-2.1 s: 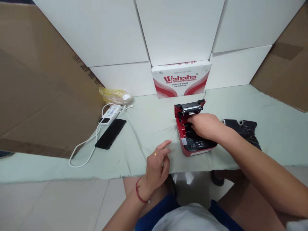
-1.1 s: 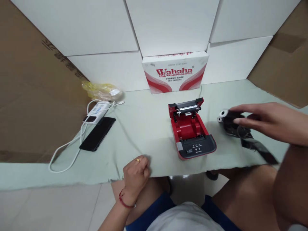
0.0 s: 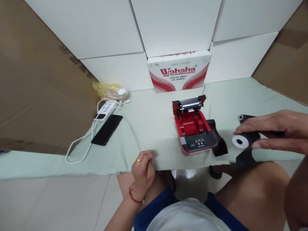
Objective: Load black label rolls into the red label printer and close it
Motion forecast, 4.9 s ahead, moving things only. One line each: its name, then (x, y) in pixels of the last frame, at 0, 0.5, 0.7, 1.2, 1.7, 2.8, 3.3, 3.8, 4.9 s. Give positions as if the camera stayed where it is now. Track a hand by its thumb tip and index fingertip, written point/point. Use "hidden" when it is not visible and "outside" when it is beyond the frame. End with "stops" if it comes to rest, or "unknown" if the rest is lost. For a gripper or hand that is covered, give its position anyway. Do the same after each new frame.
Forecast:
black label roll: (245, 140) (193, 125) (192, 123) (191, 126) (193, 126) (193, 126) (193, 126) (210, 116) (203, 140)
black label roll: (247, 119) (247, 119) (247, 119) (247, 119) (247, 119) (247, 119) (247, 119) (247, 119) (204, 119)
left hand: (148, 160)/(155, 161) (187, 167)/(201, 148) (192, 163)/(203, 150) (199, 163)/(204, 149) (207, 164)/(207, 146) (169, 148)/(177, 152) (171, 145)/(179, 148) (169, 144)/(171, 151) (168, 140)/(171, 147)
right hand: (243, 131)/(238, 118) (194, 126)/(188, 121) (193, 125)/(188, 118) (188, 124)/(182, 122) (198, 117)/(191, 112) (212, 162)/(195, 150) (202, 129)/(195, 126) (216, 122)/(213, 114) unknown

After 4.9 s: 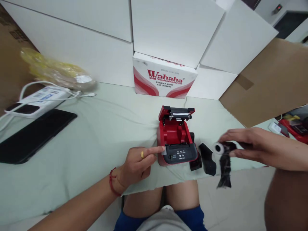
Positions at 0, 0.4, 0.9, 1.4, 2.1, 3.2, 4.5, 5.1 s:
black label roll: (184, 135) (174, 133) (234, 156) stops
left hand: (150, 158)/(152, 167) (149, 159)/(154, 166) (150, 159)/(154, 166) (154, 116)/(161, 105) (172, 148)/(176, 147) (155, 160)/(162, 165) (157, 159)/(159, 166) (156, 160)/(159, 165)

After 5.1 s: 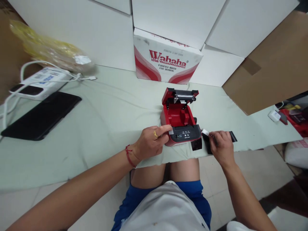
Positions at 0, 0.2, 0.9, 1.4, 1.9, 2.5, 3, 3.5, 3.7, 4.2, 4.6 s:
red label printer: (180, 122) (180, 122) (180, 122) (180, 122) (180, 122) (180, 122) (180, 123) (184, 124) (185, 126) (182, 125) (179, 121)
black label roll: (207, 137) (207, 134) (222, 133) (179, 115) (178, 118) stops
left hand: (161, 137)/(164, 142) (161, 137)/(164, 142) (163, 136)/(165, 141) (163, 136)/(166, 140) (163, 137)/(165, 142) (157, 128)/(165, 128) (156, 101)/(173, 90) (161, 129)/(174, 127) (159, 134)/(172, 137) (161, 136)/(166, 142) (140, 143)/(144, 143)
right hand: (210, 135)/(208, 133) (209, 134)/(208, 129) (223, 133)/(218, 127) (181, 115)/(177, 110) (178, 115)/(175, 113) (190, 151)/(182, 137) (191, 152)/(185, 138) (192, 152)/(186, 140) (193, 153)/(188, 141) (193, 153)/(187, 141) (183, 115)/(176, 115)

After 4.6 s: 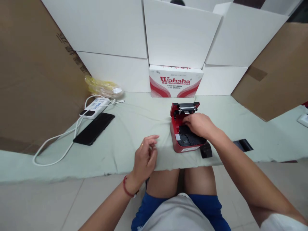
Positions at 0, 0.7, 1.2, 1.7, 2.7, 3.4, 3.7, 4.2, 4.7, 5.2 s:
black label roll: (206, 150) (206, 150) (206, 150) (197, 141) (180, 124) (184, 126) stops
black label roll: (185, 127) (191, 126) (218, 132) stops
left hand: (153, 147)/(156, 147) (152, 153)/(146, 166) (151, 153)/(148, 163) (150, 153)/(149, 162) (150, 154)/(149, 164) (149, 136)/(149, 142) (179, 97)/(181, 96) (182, 129)/(187, 127) (172, 136)/(181, 133) (169, 136)/(178, 137)
right hand: (188, 124)/(183, 124) (196, 128)/(192, 124) (213, 127)/(210, 124) unknown

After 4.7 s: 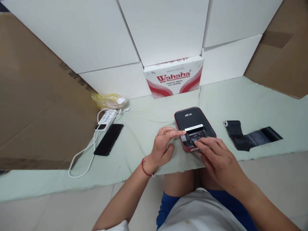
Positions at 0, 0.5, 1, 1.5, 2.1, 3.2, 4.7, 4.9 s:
black label roll: (189, 124) (189, 124) (189, 124) (189, 124) (213, 123) stops
black label roll: (232, 125) (232, 125) (232, 125) (232, 125) (232, 125) (212, 130) (178, 127) (178, 127)
left hand: (175, 140)/(185, 134) (173, 139)/(183, 139) (177, 143)/(184, 143) (175, 145)/(178, 150) (172, 143)/(175, 149) (175, 144)/(178, 148) (170, 139)/(174, 143) (162, 105)/(163, 98)
right hand: (203, 152)/(193, 143) (202, 152)/(191, 143) (197, 146)/(191, 141) (192, 124)/(189, 123) (221, 117)/(217, 112) (217, 131)/(210, 127) (201, 150)/(190, 140) (203, 151)/(190, 140)

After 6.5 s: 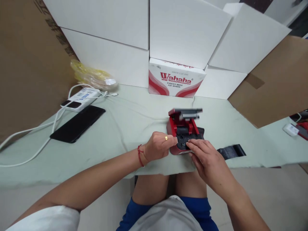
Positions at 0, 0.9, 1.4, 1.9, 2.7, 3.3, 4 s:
black label roll: (201, 132) (201, 132) (201, 132) (203, 132) (181, 127) stops
black label roll: (182, 131) (217, 125) (217, 132) (216, 133) (213, 134) stops
left hand: (172, 142)/(176, 145) (168, 144)/(170, 149) (169, 144)/(173, 147) (168, 144)/(170, 150) (168, 145)/(171, 150) (168, 145)/(172, 149) (165, 121)/(169, 124)
right hand: (192, 153)/(185, 145) (219, 130)/(215, 124) (216, 127)/(212, 126) (204, 135)/(198, 131) (184, 124)/(180, 122) (198, 139)/(190, 134) (187, 157)/(183, 143)

